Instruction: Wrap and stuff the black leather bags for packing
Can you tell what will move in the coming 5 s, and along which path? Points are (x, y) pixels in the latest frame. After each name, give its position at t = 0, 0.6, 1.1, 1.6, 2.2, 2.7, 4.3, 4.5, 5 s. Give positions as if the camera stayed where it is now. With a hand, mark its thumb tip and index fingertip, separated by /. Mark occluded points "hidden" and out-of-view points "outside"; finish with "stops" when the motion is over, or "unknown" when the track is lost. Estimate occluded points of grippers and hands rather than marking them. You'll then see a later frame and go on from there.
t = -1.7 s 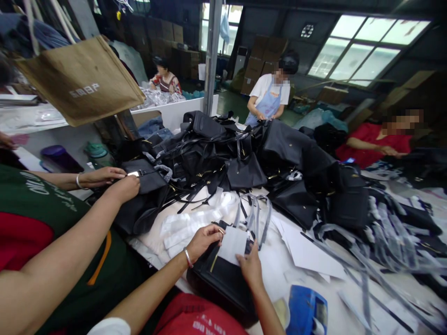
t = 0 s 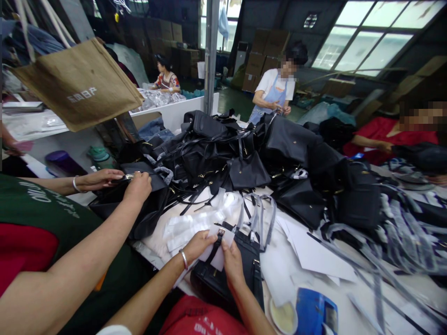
white wrapping paper sheet: (221, 245) (221, 251) (219, 249) (223, 246) (230, 248) (238, 250) (234, 255) (235, 254) (231, 249)
left hand: (219, 237)/(222, 236) (219, 234)/(224, 237) (224, 242)/(226, 239) (223, 241)/(224, 241) (230, 245)/(231, 247) (234, 260)/(238, 255) (241, 255)/(236, 258) (240, 254)/(236, 258) (235, 249)/(235, 253)
right hand: (225, 241)/(222, 232) (232, 242)/(227, 243) (229, 240)/(226, 236) (231, 238)/(229, 241) (236, 240)/(236, 249) (241, 251)/(238, 253) unknown

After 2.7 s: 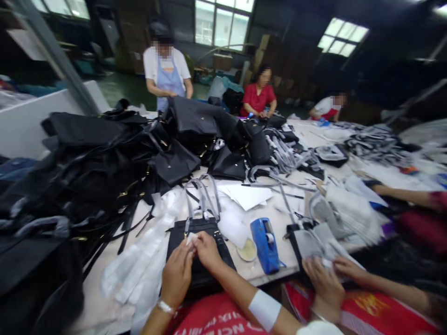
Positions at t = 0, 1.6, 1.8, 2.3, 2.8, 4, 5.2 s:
white wrapping paper sheet: (191, 240) (189, 247) (189, 246) (183, 245) (181, 245) (177, 249) (183, 249)
left hand: (189, 252)/(193, 243) (194, 243)/(193, 247) (193, 242)/(193, 247) (185, 242)/(189, 245) (183, 238)/(186, 241) (181, 251)/(181, 252) (186, 251)/(184, 249)

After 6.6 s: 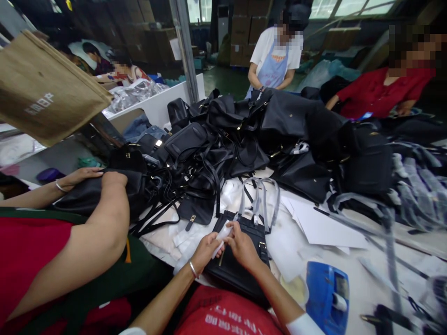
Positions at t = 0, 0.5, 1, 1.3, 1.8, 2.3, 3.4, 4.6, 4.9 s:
black leather handbag with gold zipper: (239, 262) (239, 262) (239, 262) (239, 262) (242, 253) (247, 261) (238, 257) stops
white wrapping paper sheet: (221, 238) (220, 239) (219, 240) (218, 239) (231, 236) (219, 237) stops
white wrapping paper sheet: hidden hidden hidden hidden (284, 247) (287, 253) (277, 259) (278, 253) (279, 254)
left hand: (223, 239)/(224, 242) (223, 229)/(221, 238) (224, 230)/(227, 242) (224, 227)/(226, 240) (228, 239)/(227, 243) (253, 248)/(247, 247) (279, 254)/(268, 230) (281, 253)/(283, 247) (282, 247)/(283, 244)

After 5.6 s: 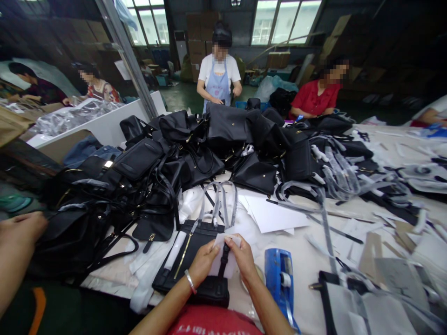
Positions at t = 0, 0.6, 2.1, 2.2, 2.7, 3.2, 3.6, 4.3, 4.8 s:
white wrapping paper sheet: (223, 253) (228, 255) (223, 249) (223, 249) (226, 247) (231, 253) (235, 250) (224, 266) (225, 262)
left hand: (221, 246)/(226, 238) (229, 249)/(231, 242) (228, 247)/(232, 242) (228, 246)/(232, 242) (226, 246)/(227, 245) (227, 253)/(231, 253) (232, 259)/(236, 252) (233, 255)/(231, 256) (232, 255)/(230, 255)
right hand: (229, 239)/(227, 241) (229, 240)/(229, 240) (227, 246)/(225, 243) (228, 245)/(226, 242) (230, 243)/(229, 245) (233, 243)/(235, 250) (236, 245)/(234, 249) (299, 310)/(299, 320) outside

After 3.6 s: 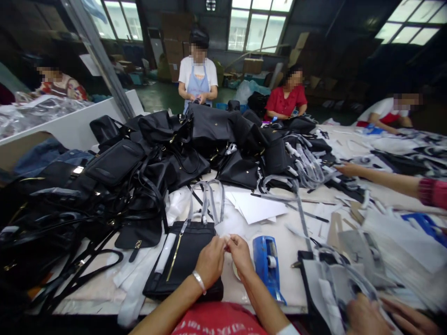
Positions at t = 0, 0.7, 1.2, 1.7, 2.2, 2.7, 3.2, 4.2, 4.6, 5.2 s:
white wrapping paper sheet: (226, 242) (217, 258) (218, 254) (218, 260) (216, 252) (214, 248) (220, 242) (218, 253) (216, 250) (217, 248)
left hand: (224, 251)/(228, 244) (225, 246)/(223, 248) (224, 247)/(222, 247) (225, 246)/(223, 247) (224, 243)/(220, 245) (219, 238)/(220, 241) (227, 239)/(222, 241) (214, 247)/(222, 255) (215, 251)/(221, 254) (223, 254)/(223, 255)
right hand: (227, 238)/(226, 241) (285, 286)/(286, 294) (289, 307)/(289, 317) (288, 319)/(290, 328) (226, 242)/(223, 244) (224, 236)/(225, 228) (223, 232)/(224, 237) (227, 242)/(224, 243) (220, 255)/(218, 249) (218, 268)/(221, 251)

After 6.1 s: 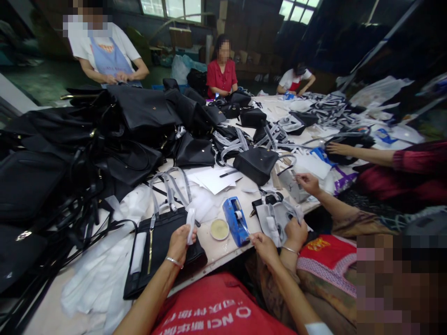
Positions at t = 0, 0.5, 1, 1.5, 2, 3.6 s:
left hand: (192, 226)/(194, 228) (192, 224)/(194, 229) (195, 226)/(196, 230) (194, 239)/(197, 227) (194, 229)/(195, 219) (185, 220)/(184, 229)
right hand: (251, 236)/(252, 242) (252, 243)/(254, 249) (214, 236)/(209, 236) (194, 234)/(189, 237) (197, 228)/(193, 219) (167, 176)/(167, 168)

